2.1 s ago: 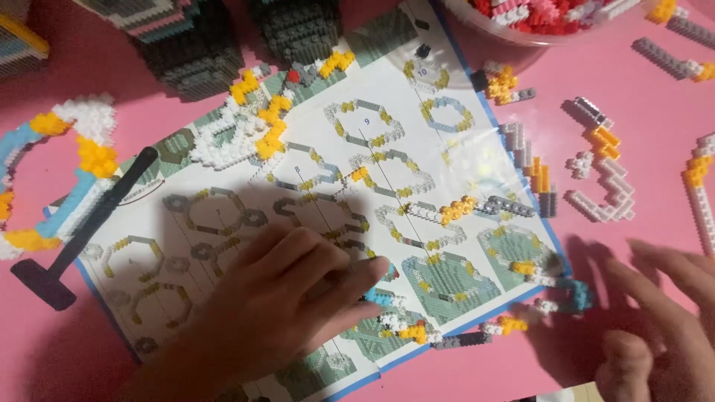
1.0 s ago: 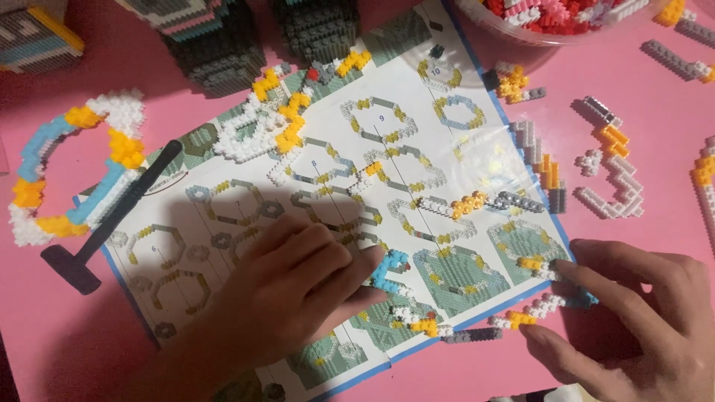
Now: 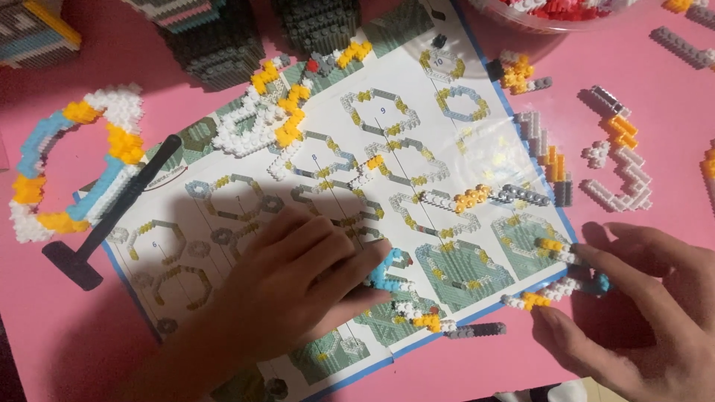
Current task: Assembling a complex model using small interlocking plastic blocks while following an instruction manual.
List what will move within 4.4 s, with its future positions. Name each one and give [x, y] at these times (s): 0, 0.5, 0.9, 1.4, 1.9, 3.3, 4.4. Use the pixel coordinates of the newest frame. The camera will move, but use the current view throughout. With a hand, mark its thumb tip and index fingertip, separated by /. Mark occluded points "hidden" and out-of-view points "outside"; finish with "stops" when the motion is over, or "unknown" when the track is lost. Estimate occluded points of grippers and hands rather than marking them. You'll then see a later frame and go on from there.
block strip with blue hook and dark gray end: [413, 314] [414, 313] [419, 316] [420, 316] [419, 315] [421, 312] [399, 308]
white and yellow block strip with blue U-bend: [569, 284] [569, 280] [573, 281] [566, 295] [562, 302] [553, 293] [580, 266]
left hand: [390, 292]/[380, 253] [394, 297]/[372, 260] [397, 306]/[383, 261] [402, 326]/[387, 262] [398, 317]/[386, 261] [402, 310]/[385, 260] [386, 311]/[373, 264]
right hand: [540, 313]/[584, 245] [528, 327]/[600, 235] [525, 320]/[585, 246] [542, 329]/[564, 261] [537, 332]/[561, 262] [528, 324]/[555, 258] [391, 328]/[412, 312]

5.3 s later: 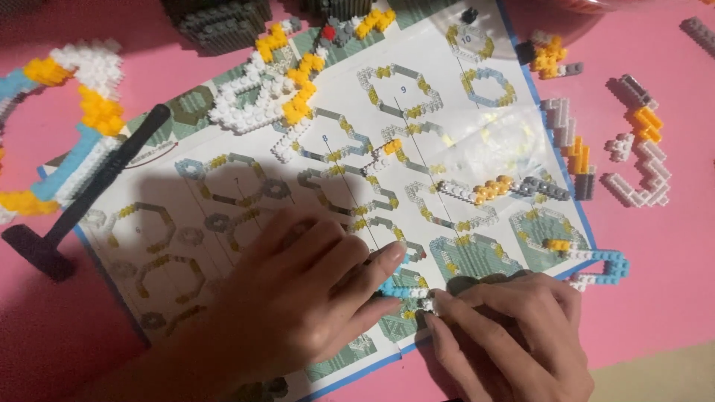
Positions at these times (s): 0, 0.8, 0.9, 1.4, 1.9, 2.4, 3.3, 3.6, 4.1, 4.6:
block strip with blue hook and dark gray end: [418, 296] [418, 295] [418, 295] [419, 296] [419, 295] [417, 296] [419, 296] [418, 296] [416, 294] [401, 297]
right hand: [429, 310]/[438, 294] [428, 311]/[438, 296] [424, 306]/[434, 294] [422, 313]/[434, 295] [421, 309]/[434, 293] [416, 306]/[434, 292] [424, 308]/[436, 294] [420, 304]/[434, 291] [419, 301]/[431, 291] [416, 316]/[440, 295]

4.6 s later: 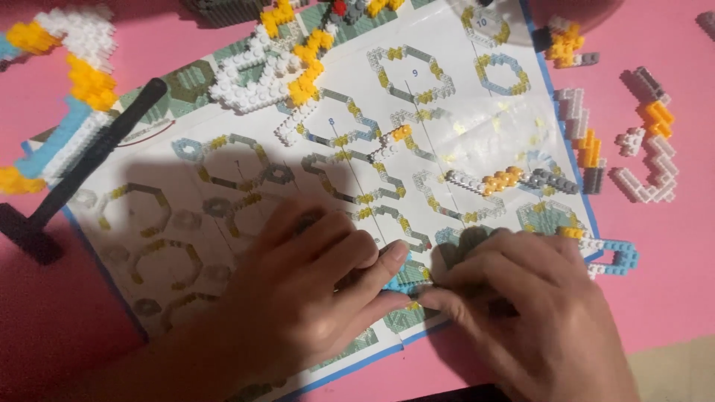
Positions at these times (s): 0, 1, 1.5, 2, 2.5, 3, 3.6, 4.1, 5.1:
block strip with blue hook and dark gray end: [407, 288] [466, 285] [462, 296] [462, 304] [461, 308] [419, 298] [452, 337] [450, 347] [433, 269]
white and yellow block strip with blue U-bend: [609, 256] [624, 270] [620, 277] [617, 274] [607, 265] [628, 281] [628, 281] [628, 281] [576, 252]
left hand: [421, 294]/[398, 255] [527, 358]/[503, 317] [505, 324]/[519, 309] [509, 315]/[511, 308] [532, 350]/[493, 302] [379, 242]/[370, 229] [422, 343]/[433, 345] [433, 360]/[446, 343] [400, 266]/[327, 298]
right hand: [421, 308]/[445, 286] [537, 319]/[556, 295] [549, 333]/[549, 302] [555, 325]/[545, 298] [535, 312]/[536, 288] [431, 323]/[446, 308] [452, 366]/[480, 338] [450, 359]/[460, 346] [535, 304]/[547, 285]

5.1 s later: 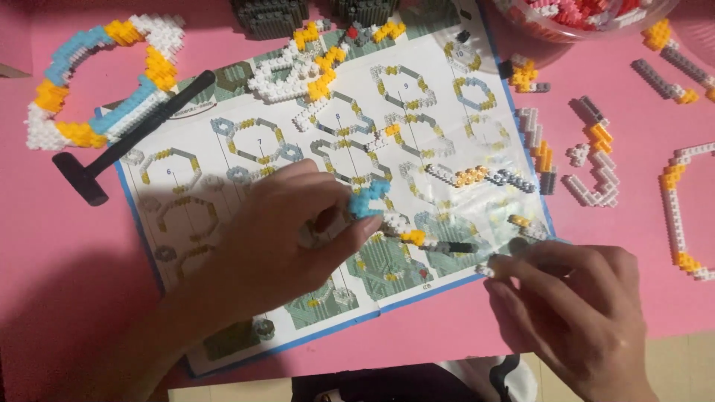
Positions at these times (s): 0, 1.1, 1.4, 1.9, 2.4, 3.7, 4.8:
block strip with blue hook and dark gray end: [402, 228] [401, 217] [398, 214] [398, 212] [397, 212] [403, 217] [407, 236]
white and yellow block strip with blue U-bend: [525, 236] [530, 220] [522, 215] [521, 213] [522, 214] [537, 226] [536, 239]
left hand: [376, 225]/[316, 242] [454, 283]/[464, 254] [456, 279]/[465, 252] [458, 271]/[464, 251] [457, 273]/[465, 251] [445, 276]/[450, 248] [376, 226]/[380, 186]
right hand: [494, 285]/[502, 265] [501, 274]/[495, 252] [487, 267]/[486, 248] [484, 266]/[489, 250] [483, 264]/[487, 251] [463, 272]/[472, 251] [466, 281]/[476, 264]

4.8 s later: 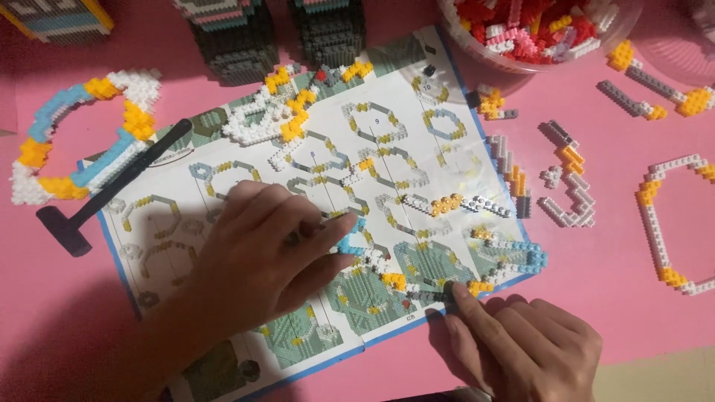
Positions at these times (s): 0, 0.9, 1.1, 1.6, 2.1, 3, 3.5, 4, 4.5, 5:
block strip with blue hook and dark gray end: [382, 269] [381, 283] [385, 282] [383, 280] [381, 289] [379, 289] [372, 285] [376, 289] [369, 294] [371, 298]
white and yellow block strip with blue U-bend: [508, 266] [504, 277] [510, 279] [505, 273] [505, 282] [500, 288] [500, 288] [500, 288] [496, 290] [497, 303]
left hand: [351, 261]/[351, 223] [359, 273]/[354, 217] [362, 271]/[350, 230] [359, 273]/[347, 233] [354, 281]/[348, 237] [349, 284]/[344, 238] [344, 280]/[340, 234] [345, 286]/[342, 238] [347, 289]/[339, 244] [339, 294]/[326, 276]
right hand: [443, 312]/[453, 293] [521, 324]/[535, 286] [515, 277]/[536, 281] [525, 277]/[539, 261] [525, 280]/[539, 264] [626, 350]/[631, 335] unknown

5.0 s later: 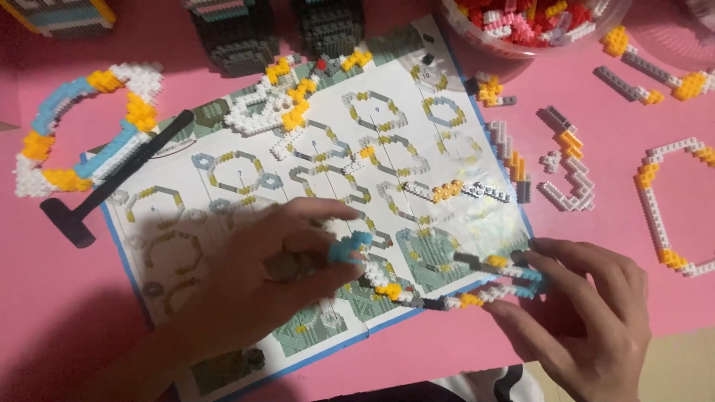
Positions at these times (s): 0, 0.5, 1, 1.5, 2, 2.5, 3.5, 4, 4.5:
block strip with blue hook and dark gray end: [380, 280] [376, 281] [345, 273] [388, 292] [409, 314] [398, 313] [378, 302] [382, 295] [370, 298]
white and yellow block strip with blue U-bend: [505, 286] [497, 285] [465, 275] [504, 304] stops
small black hammer: [120, 176] [120, 176] [120, 176] [120, 176] [120, 176] [120, 176] [305, 203] hidden hidden
white, yellow and gray zigzag block strip: [455, 190] [455, 190] [455, 190] [450, 181] [443, 165] stops
left hand: [349, 274]/[337, 256] [356, 269]/[356, 228] [327, 254]/[327, 211] [370, 289]/[349, 245] [379, 365]/[427, 286] [368, 394]/[405, 297] [358, 331]/[363, 278] [357, 293]/[375, 259] [341, 292]/[336, 231]
right hand: [491, 304]/[527, 259] [495, 301]/[530, 256] [513, 284]/[531, 259] [494, 185]/[485, 170] [559, 220]/[570, 197] [213, 189]/[189, 172] [412, 254]/[414, 247] unknown

